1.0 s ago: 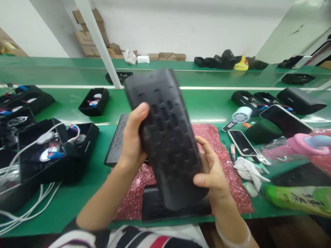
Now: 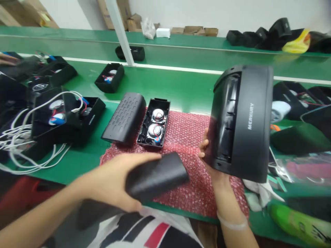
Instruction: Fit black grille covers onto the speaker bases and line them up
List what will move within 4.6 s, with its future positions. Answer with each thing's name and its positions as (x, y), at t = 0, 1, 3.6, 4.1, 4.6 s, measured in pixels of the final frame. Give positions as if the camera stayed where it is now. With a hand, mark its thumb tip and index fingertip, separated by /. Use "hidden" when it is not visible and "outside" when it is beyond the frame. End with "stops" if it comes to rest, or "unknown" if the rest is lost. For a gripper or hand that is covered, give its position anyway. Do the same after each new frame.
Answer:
black Merkury speaker: (249, 142) (231, 134) hidden (245, 146) (273, 152)
black grille cover: (140, 186) (154, 123) (149, 125) stops
black speaker base with drivers: (110, 77) (110, 77) (127, 75) (143, 80) (184, 92)
left hand: (141, 198)/(158, 152) (170, 120)/(158, 98) (129, 82)/(108, 72) unknown

